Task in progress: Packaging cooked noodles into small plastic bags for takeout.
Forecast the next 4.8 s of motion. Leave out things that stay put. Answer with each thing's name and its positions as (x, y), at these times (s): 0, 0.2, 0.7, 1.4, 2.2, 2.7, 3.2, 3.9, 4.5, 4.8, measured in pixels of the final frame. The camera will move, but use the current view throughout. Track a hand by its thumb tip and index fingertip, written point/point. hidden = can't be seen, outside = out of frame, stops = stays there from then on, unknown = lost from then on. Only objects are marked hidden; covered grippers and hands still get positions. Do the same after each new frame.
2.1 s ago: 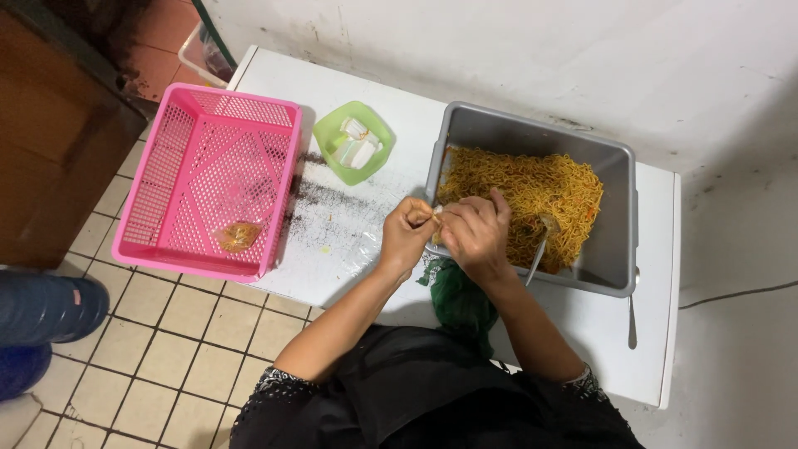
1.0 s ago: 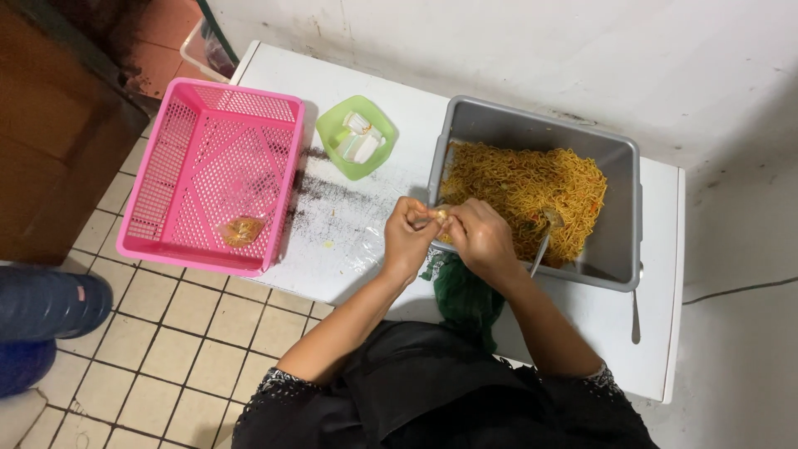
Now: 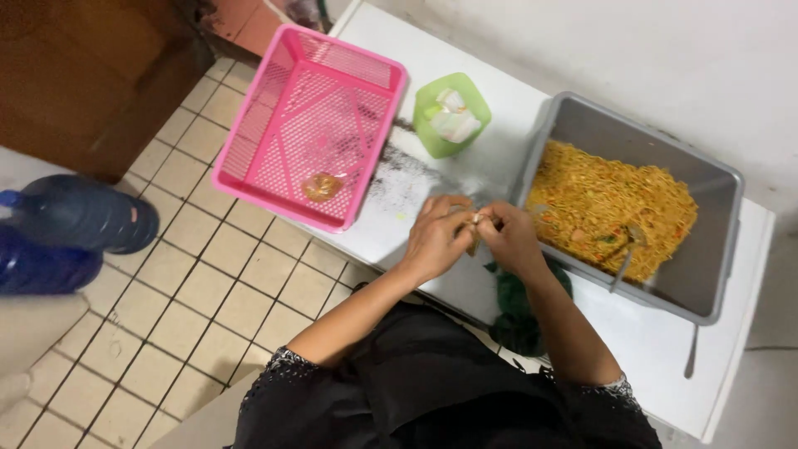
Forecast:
small knotted bag of noodles: (471, 232) (407, 219) (353, 196) (414, 168) stops
small clear noodle bag: (469, 219) (469, 219) (469, 219) (617, 274) (662, 235) (681, 247) (783, 217) (729, 131) (775, 112) (769, 109)
metal serving utensil: (626, 258) (626, 258) (626, 258) (626, 258) (626, 258) (626, 258) (636, 256) (646, 254) (585, 255) (585, 252)
left hand: (467, 228)/(474, 215) (443, 230)/(445, 223) (370, 203)/(371, 193) (504, 264)/(511, 262) (520, 247)/(517, 243) (535, 238)/(536, 234) (548, 248)/(551, 244) (495, 196)/(517, 181) (518, 209)/(523, 185) (517, 211)/(525, 184)
right hand: (480, 220)/(480, 221) (457, 220)/(458, 224) (431, 231)/(433, 220) (598, 279)/(591, 275) (554, 258)/(564, 262) (562, 275)/(568, 241) (562, 265)/(604, 240) (607, 275)/(616, 266) (562, 269)/(563, 268) (564, 266)/(565, 262)

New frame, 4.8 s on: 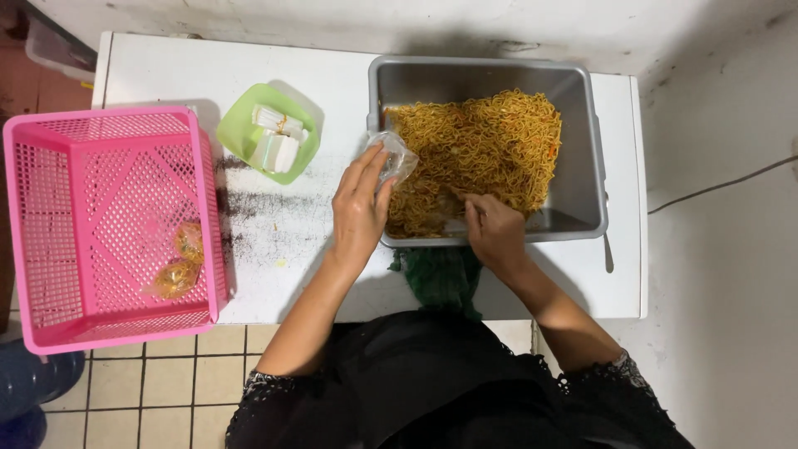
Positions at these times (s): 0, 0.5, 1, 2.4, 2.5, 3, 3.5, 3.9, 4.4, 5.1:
small clear noodle bag: (393, 158) (395, 151) (394, 156) (436, 154) (437, 155) (447, 146) (447, 163) (437, 166) (442, 174) (446, 172)
metal serving utensil: (464, 202) (451, 204) (501, 189) (469, 191) (480, 194) (511, 213) (522, 255) stops
left hand: (391, 179)/(383, 150) (373, 183)/(384, 143) (390, 181)/(386, 143) (429, 174)/(426, 135) (429, 173)/(426, 134) (442, 164)/(433, 126) (435, 168)/(452, 139) (422, 171)/(421, 135) (418, 156)/(420, 139) (432, 146)/(428, 137)
right hand: (467, 204)/(468, 198) (458, 195)/(448, 198) (527, 175)/(511, 178) (450, 188)/(450, 177) (459, 184)/(460, 174) (489, 195)/(489, 181) (479, 167)/(476, 143) (460, 157)/(461, 143) (470, 146)/(470, 131) (469, 147)/(470, 130)

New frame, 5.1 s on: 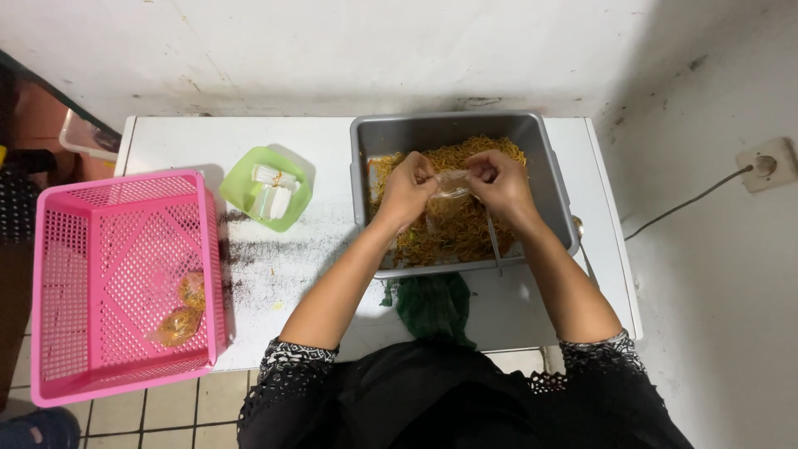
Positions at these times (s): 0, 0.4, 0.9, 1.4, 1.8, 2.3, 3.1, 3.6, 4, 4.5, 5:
small clear noodle bag: (449, 202) (435, 178) (435, 196) (405, 187) (446, 184) (442, 194) (427, 202) (411, 198) (400, 222) (260, 271) (274, 282)
left hand: (435, 179)/(431, 170) (447, 175)/(427, 142) (447, 199)/(441, 176) (422, 195)/(438, 196) (416, 214)/(421, 196) (420, 200)/(419, 191) (414, 197)/(403, 190) (414, 210)/(401, 213) (392, 219)/(384, 218) (261, 276)/(256, 264) (360, 264)/(352, 236)
right hand: (469, 179)/(469, 164) (446, 178)/(451, 169) (457, 180)/(458, 182) (456, 218)/(437, 200) (434, 204)/(432, 193) (430, 186)/(433, 180) (422, 202)/(424, 197) (415, 212)/(420, 207) (398, 228)/(407, 225) (267, 265)/(265, 262) (402, 248)/(401, 238)

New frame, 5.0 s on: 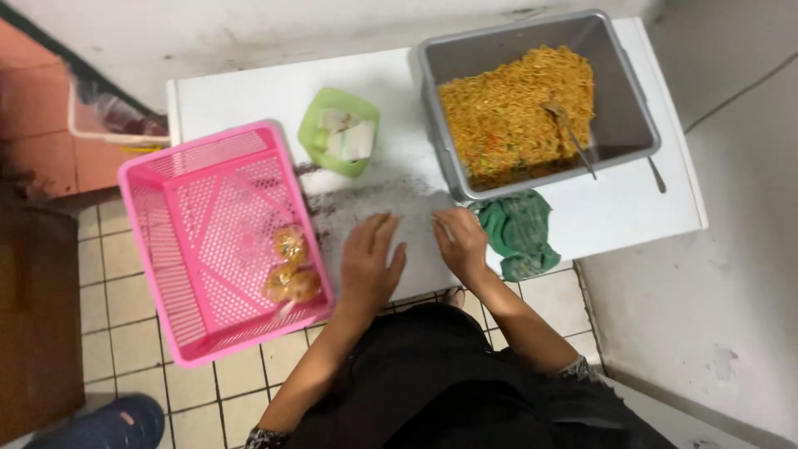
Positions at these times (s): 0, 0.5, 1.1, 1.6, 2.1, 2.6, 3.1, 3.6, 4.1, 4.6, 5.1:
green cloth: (516, 232) (521, 206) (508, 216) (505, 216) (520, 234) stops
thick bundle of folded plastic bags: (353, 141) (353, 141) (353, 141) (353, 141) (367, 162) (390, 204) (385, 205) (389, 203) (396, 215) (334, 104) (306, 118)
thin stack of folded clear bags: hidden hidden hidden hidden hidden hidden hidden hidden (422, 184) (445, 149) (401, 166)
left hand: (400, 244)/(390, 216) (500, 211)/(509, 202) (497, 206)/(496, 200) (371, 128)/(340, 101) (346, 147)/(343, 141) (372, 189)/(383, 168) (374, 193)/(388, 187) (377, 188)/(384, 184) (393, 206)/(393, 185) (330, 105)/(308, 77) (406, 180)/(387, 178)
right hand: (437, 224)/(437, 213) (527, 209)/(530, 202) (513, 205)/(522, 200) (530, 201)/(539, 188) (456, 208)/(458, 195) (396, 195)/(392, 158) (402, 217)/(410, 191) (401, 227)/(406, 209) (421, 190)/(425, 181) (462, 143)/(475, 135) (417, 167)/(426, 160)

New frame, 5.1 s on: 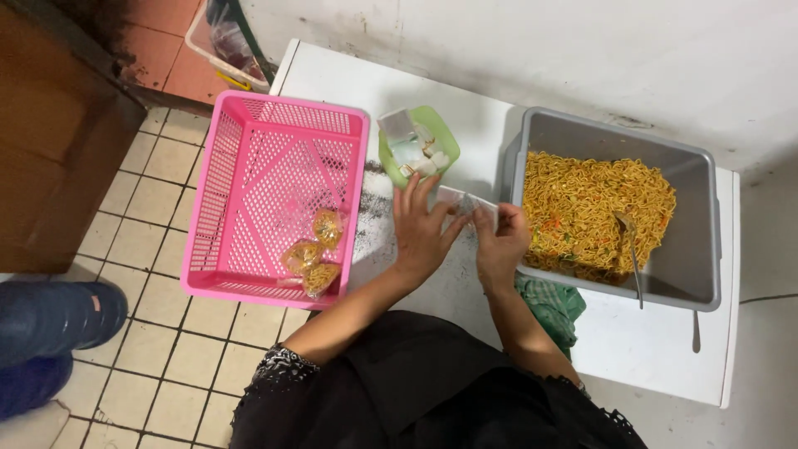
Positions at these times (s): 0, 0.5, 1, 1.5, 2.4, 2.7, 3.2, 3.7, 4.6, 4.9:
thick bundle of folded plastic bags: (403, 136) (406, 139) (406, 155) stops
thin stack of folded clear bags: (466, 206) (484, 204) (444, 239) (454, 214) (420, 245) (440, 239) (442, 265) stops
small clear plastic bag: hidden hidden hidden hidden (369, 271) (374, 275) (365, 279) (401, 283) (404, 276) (413, 276)
left hand: (465, 219)/(449, 212) (438, 178)/(431, 179) (432, 179)/(431, 166) (453, 249)/(441, 208) (356, 285)/(354, 281) (357, 278)/(355, 275) (348, 269)/(348, 264) (399, 286)/(392, 279) (407, 256)/(409, 247) (405, 271)/(402, 258)
right hand: (480, 212)/(490, 209) (502, 211)/(512, 213) (470, 212)/(470, 207) (468, 210)/(474, 197) (439, 225)/(447, 210) (408, 263)/(404, 235) (413, 286)/(398, 286) (412, 284)/(419, 285) (419, 293)/(417, 251) (434, 288)/(432, 246)

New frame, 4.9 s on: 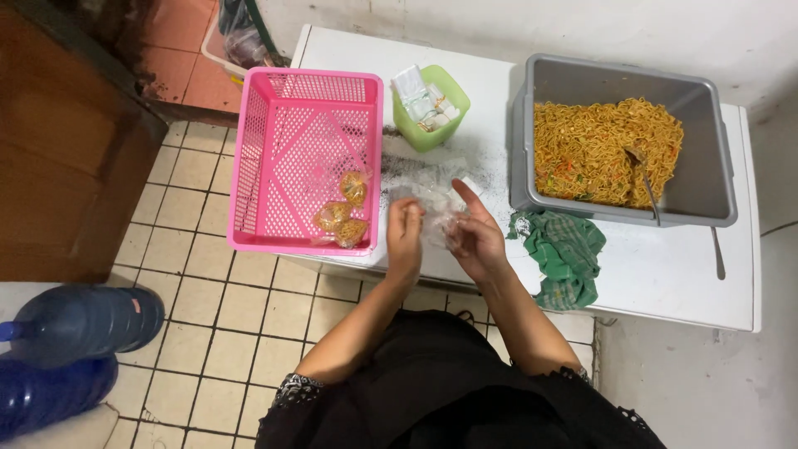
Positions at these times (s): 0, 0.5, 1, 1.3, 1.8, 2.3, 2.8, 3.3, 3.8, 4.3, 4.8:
metal serving utensil: (646, 185) (646, 185) (646, 185) (632, 194) (661, 179) (585, 174) (580, 192) (564, 202) (573, 201) (588, 202) (661, 182)
small clear plastic bag: (435, 217) (462, 214) (470, 208) (500, 181) (535, 143) (531, 146) (531, 145) (536, 143) (532, 145) (524, 148) (549, 169)
left hand: (426, 215)/(422, 203) (444, 218)/(447, 210) (447, 225)/(464, 215) (496, 201)/(497, 184) (525, 165)/(526, 146) (524, 171)/(530, 152) (522, 173)/(528, 155) (528, 170)/(533, 153) (525, 174)/(528, 153) (505, 173)/(521, 148) (545, 189)/(546, 154)
right hand: (460, 223)/(452, 184) (463, 215)/(472, 204) (558, 206)/(567, 183) (624, 224)/(628, 213) (643, 184)/(647, 175) (563, 194)/(561, 186) (568, 207)/(569, 200) (548, 223)/(556, 225) (567, 201)/(552, 210) (607, 189)/(587, 198) (690, 183)/(666, 182)

